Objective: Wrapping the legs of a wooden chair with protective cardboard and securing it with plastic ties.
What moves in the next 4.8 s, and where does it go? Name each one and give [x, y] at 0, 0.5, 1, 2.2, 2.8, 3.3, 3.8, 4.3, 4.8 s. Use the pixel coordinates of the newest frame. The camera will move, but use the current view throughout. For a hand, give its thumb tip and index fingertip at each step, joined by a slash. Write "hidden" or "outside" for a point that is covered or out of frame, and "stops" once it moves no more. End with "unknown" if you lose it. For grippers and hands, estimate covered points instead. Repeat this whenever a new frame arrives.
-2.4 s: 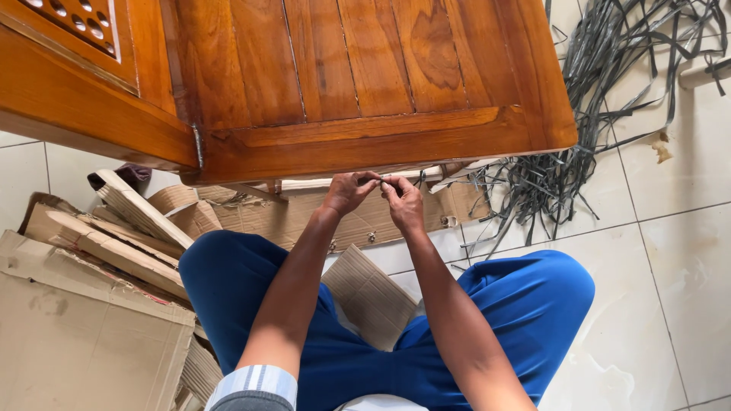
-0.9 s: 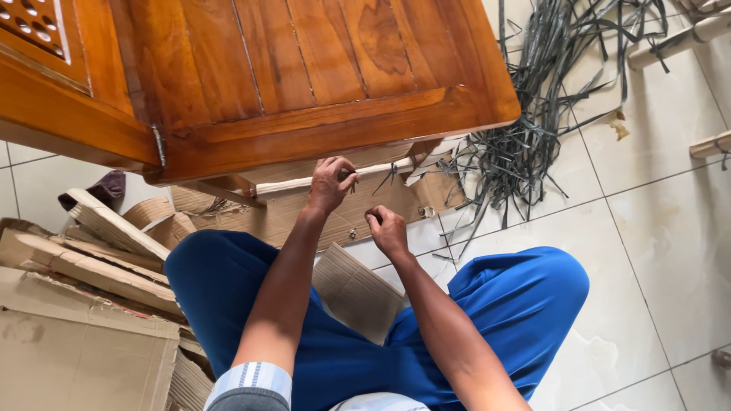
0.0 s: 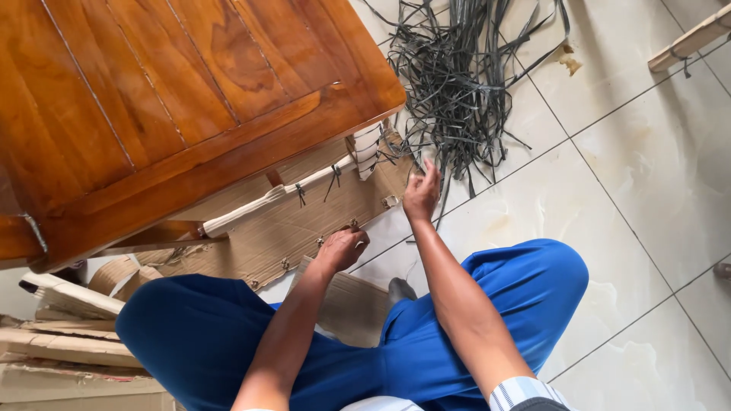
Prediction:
black plastic tie: hidden hidden [400, 153] [284, 259] [272, 235] [266, 234] [251, 216] [257, 207] [252, 205]
left hand: [364, 245]/[365, 242] [359, 243]/[361, 241] [355, 240]/[358, 238] [287, 264]/[290, 261] [231, 214]/[232, 205] [244, 199]/[247, 202] [247, 205]/[244, 200] [244, 209]/[246, 204] [248, 208]/[249, 205]
right hand: [414, 177]/[423, 158] [399, 177]/[393, 170] [400, 175]/[395, 165] [273, 237]/[275, 231] [268, 224]/[274, 222] [259, 218]/[262, 213] [254, 227]/[258, 227] [251, 187]/[250, 190] [263, 179]/[260, 184]

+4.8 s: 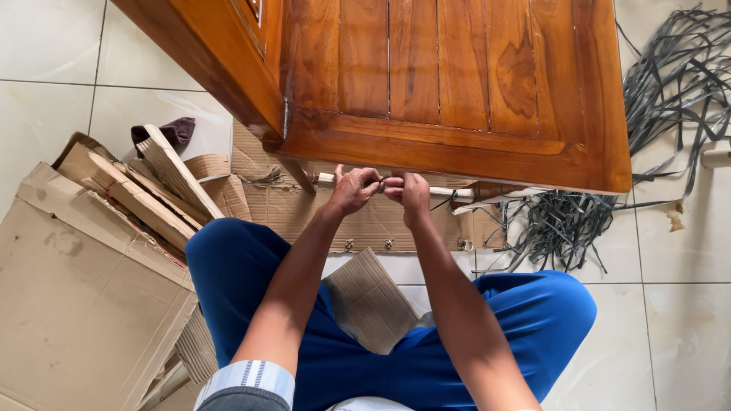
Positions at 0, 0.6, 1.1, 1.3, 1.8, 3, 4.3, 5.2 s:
black plastic tie: [382, 185] [378, 190] [383, 196] [384, 200] [385, 195] [382, 187] stops
left hand: [379, 186]/[380, 184] [380, 177]/[379, 176] [382, 181]/[383, 180] [384, 187]/[387, 184] [385, 193]/[390, 186] [384, 190]/[388, 181] [370, 167]/[368, 165] [381, 179]/[378, 178]
right hand: [405, 169]/[395, 171] [380, 206]/[387, 194] [383, 206]/[383, 207] [383, 207]/[382, 208] [380, 207]/[379, 201] [388, 193]/[386, 196] [392, 195]/[389, 196] [384, 192]/[382, 183]

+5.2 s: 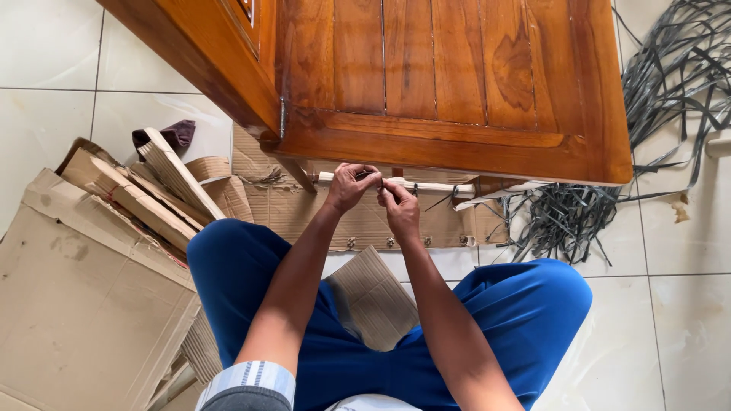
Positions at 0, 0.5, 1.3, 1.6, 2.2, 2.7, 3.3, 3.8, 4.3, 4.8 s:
left hand: [379, 176]/[376, 175] [377, 187]/[380, 182] [376, 186]/[378, 183] [376, 186]/[379, 182] [374, 181]/[376, 181] [373, 183]/[377, 181] [371, 178]/[374, 176] [381, 186]/[376, 175] [383, 190]/[383, 167] [442, 248]/[451, 242]
right hand: [382, 189]/[381, 180] [386, 185]/[381, 186] [381, 188]/[379, 182] [380, 189]/[378, 185] [383, 186]/[380, 183] [382, 188]/[381, 186] [382, 203]/[382, 203] [381, 213]/[378, 211] [401, 227]/[401, 223] [479, 237]/[477, 234]

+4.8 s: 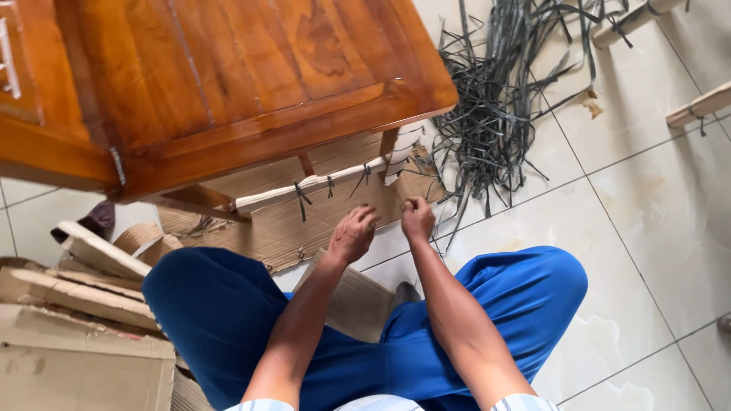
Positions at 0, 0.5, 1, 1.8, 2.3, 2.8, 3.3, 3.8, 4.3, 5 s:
black plastic tie: hidden [434, 155] [445, 153] [338, 215] [311, 234] [289, 257] [284, 225] [279, 229] [247, 204] [246, 194]
left hand: [374, 227]/[380, 218] [372, 251]/[377, 226] [371, 248]/[375, 225] [341, 217]/[340, 215] [313, 240]/[316, 236] [247, 217]/[246, 191] [240, 191]/[243, 188] [255, 187]/[251, 189] [242, 187]/[243, 188] [240, 193]/[242, 193]
right hand: [408, 203]/[407, 201] [433, 165]/[436, 155] [440, 167]/[440, 154] [339, 243]/[335, 237] [309, 223]/[310, 222] [278, 243]/[282, 241] [276, 214]/[280, 212] [267, 205]/[270, 203] [252, 222]/[249, 222] [251, 184]/[248, 191]

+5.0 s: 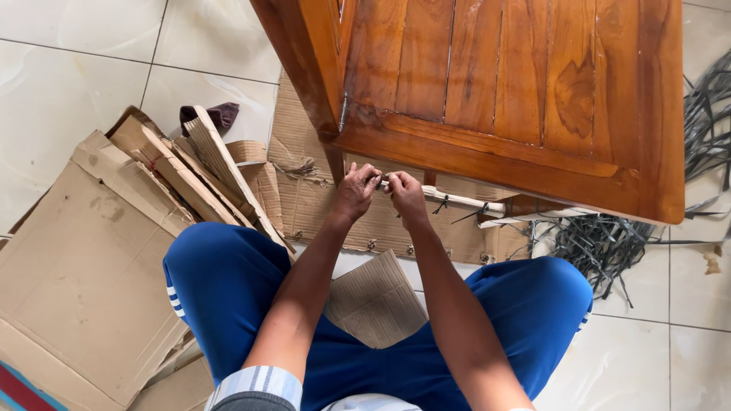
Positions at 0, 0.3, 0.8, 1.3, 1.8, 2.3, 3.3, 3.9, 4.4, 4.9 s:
left hand: [378, 178]/[379, 178] [378, 172]/[376, 174] [381, 180]/[382, 177] [378, 190]/[382, 186] [377, 185]/[382, 180] [377, 187]/[379, 179] [365, 169]/[365, 172] [376, 181]/[375, 185] [369, 188]/[378, 171] [373, 185]/[378, 183]
right hand: [393, 175]/[385, 179] [379, 196]/[377, 191] [376, 209]/[373, 196] [386, 188]/[384, 182] [383, 187]/[381, 187] [383, 182]/[380, 184] [379, 202]/[377, 200] [385, 184]/[382, 179] stops

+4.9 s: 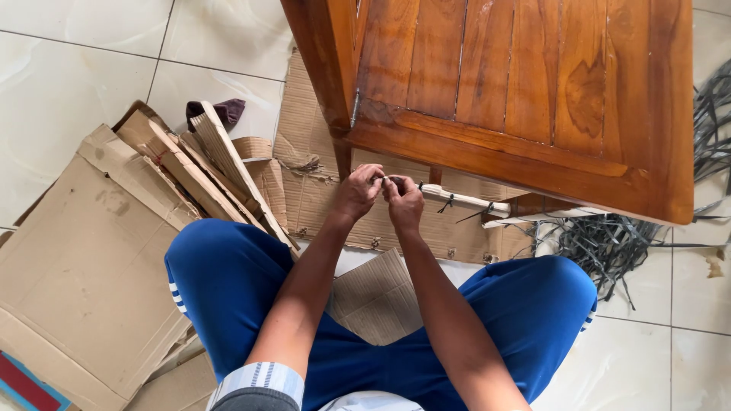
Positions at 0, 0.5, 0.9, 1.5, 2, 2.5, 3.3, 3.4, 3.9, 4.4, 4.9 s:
black plastic tie: [384, 179] [382, 170] [383, 172] [381, 177] [379, 176] [386, 184] [386, 200] stops
left hand: [378, 181]/[383, 179] [379, 179]/[383, 177] [379, 179]/[383, 177] [377, 177]/[382, 177] [378, 180]/[379, 179] [378, 177]/[380, 177] [373, 175]/[381, 168] [379, 170]/[380, 167] [335, 136]/[318, 127] [334, 150]/[338, 118] [326, 139]/[335, 104]
right hand: [389, 181]/[388, 178] [384, 182]/[384, 176] [384, 184]/[384, 179] [383, 182]/[381, 176] [382, 182]/[381, 177] [383, 198]/[383, 195] [384, 217]/[380, 213] [405, 206]/[401, 203] [573, 219]/[603, 218] [494, 207]/[562, 183] [474, 206]/[547, 183]

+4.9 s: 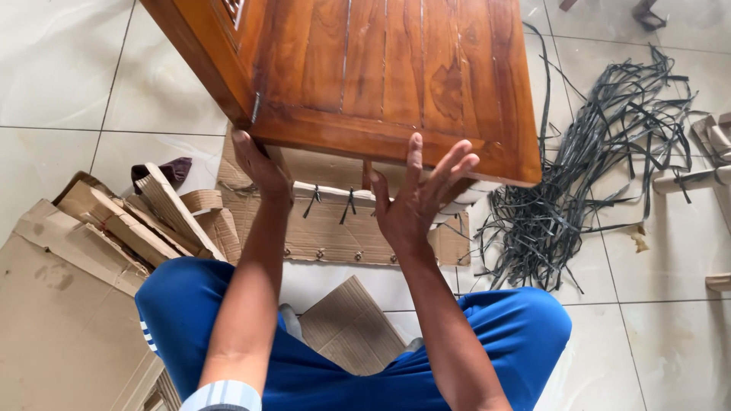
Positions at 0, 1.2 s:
varnished wooden chair: [371, 91] [405, 107]
left hand: [242, 129]/[248, 104] [284, 181]/[298, 164]
right hand: [374, 168]/[418, 135] [465, 137]/[471, 108]

